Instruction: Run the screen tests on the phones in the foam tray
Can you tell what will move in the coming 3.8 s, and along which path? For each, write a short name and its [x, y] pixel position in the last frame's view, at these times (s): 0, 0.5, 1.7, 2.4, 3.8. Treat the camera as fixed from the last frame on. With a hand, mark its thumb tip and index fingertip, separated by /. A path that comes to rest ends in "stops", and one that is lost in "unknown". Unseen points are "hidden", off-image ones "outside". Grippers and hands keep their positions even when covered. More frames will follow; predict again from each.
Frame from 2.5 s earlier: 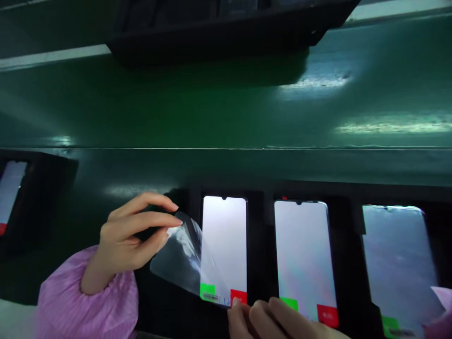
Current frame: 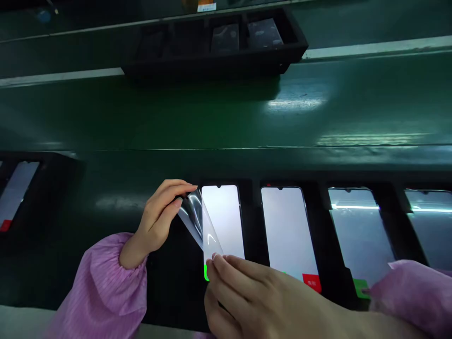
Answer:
left hand: [180, 197]/[195, 188] [185, 201]/[191, 183] [251, 316]/[263, 297] [291, 294]/[297, 269] [208, 229]/[199, 209]
right hand: [215, 309]/[207, 291] [218, 296]/[207, 285] outside outside unknown

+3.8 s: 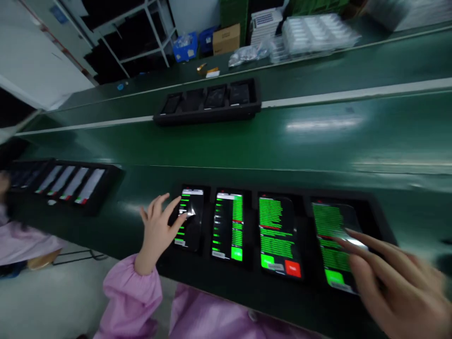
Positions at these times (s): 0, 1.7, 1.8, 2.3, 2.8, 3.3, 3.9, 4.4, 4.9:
left hand: [178, 212]/[177, 201] [217, 241]/[218, 220] [209, 251]/[214, 229] [168, 259]/[172, 239] [207, 260]/[208, 240] [197, 227]/[193, 207] [180, 225]/[174, 210] [183, 234]/[173, 217] [180, 243]/[175, 225]

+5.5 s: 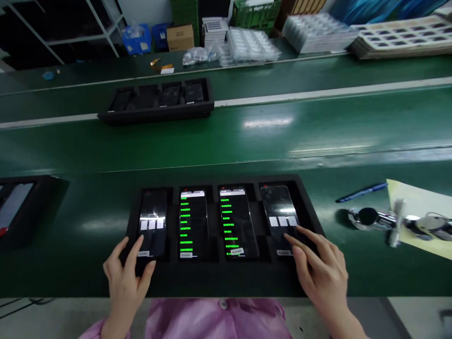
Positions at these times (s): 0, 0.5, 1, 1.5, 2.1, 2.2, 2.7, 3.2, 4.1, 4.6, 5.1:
left hand: [151, 257]/[141, 238] [151, 258]/[146, 241] [151, 255]/[149, 239] [151, 255]/[150, 240] [188, 244]/[178, 220] [196, 245]/[187, 220] [193, 264]/[184, 237] [194, 263]/[188, 239] [189, 260]/[187, 240] [186, 261]/[187, 240] [187, 249]/[182, 225]
right hand: [295, 245]/[287, 236] [296, 245]/[286, 235] [266, 237]/[258, 223] [250, 247]/[242, 235] [246, 249]/[241, 237] [246, 249]/[241, 236] [245, 247]/[241, 235] [245, 246]/[241, 236] [302, 242]/[289, 227] [310, 245]/[295, 233] [305, 249]/[293, 233]

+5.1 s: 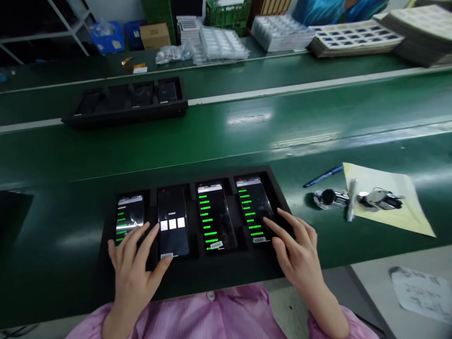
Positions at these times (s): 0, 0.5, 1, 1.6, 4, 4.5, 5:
black smartphone: [215, 217] [215, 217] [215, 217] [215, 217] hidden [433, 306] [248, 202]
left hand: [166, 250]/[159, 227] [131, 266]/[121, 246] [167, 258]/[159, 236] [122, 262]/[115, 245] unknown
right hand: [276, 234]/[266, 221] [237, 243]/[226, 231] [236, 235]/[227, 225] [235, 236]/[226, 226] [202, 190]/[217, 185] [385, 199]/[276, 196] [243, 221]/[233, 211]

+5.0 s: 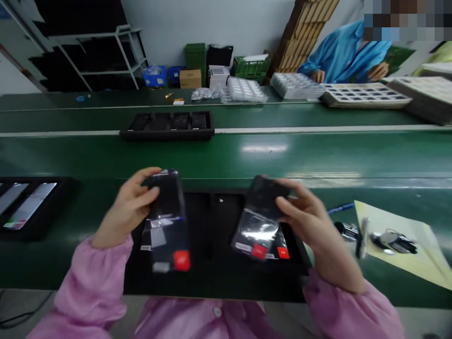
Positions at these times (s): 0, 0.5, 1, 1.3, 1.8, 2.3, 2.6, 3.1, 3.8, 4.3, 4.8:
black smartphone: [150, 228] [156, 226] [154, 226] [156, 226] [158, 226] stops
black smartphone: [260, 218] [229, 227] stops
black smartphone: [280, 243] [269, 229] stops
right hand: [255, 229]/[246, 222] [249, 198]/[246, 194] unknown

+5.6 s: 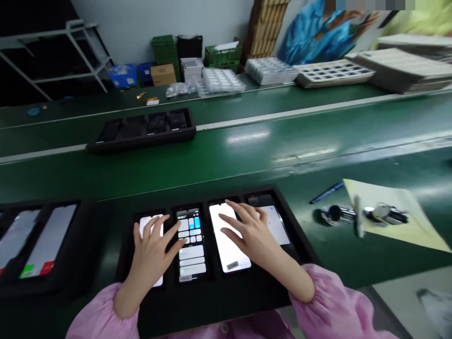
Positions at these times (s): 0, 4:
black foam tray: [28, 247] [305, 245]
right hand: [227, 223]/[224, 215] [297, 213]/[285, 208]

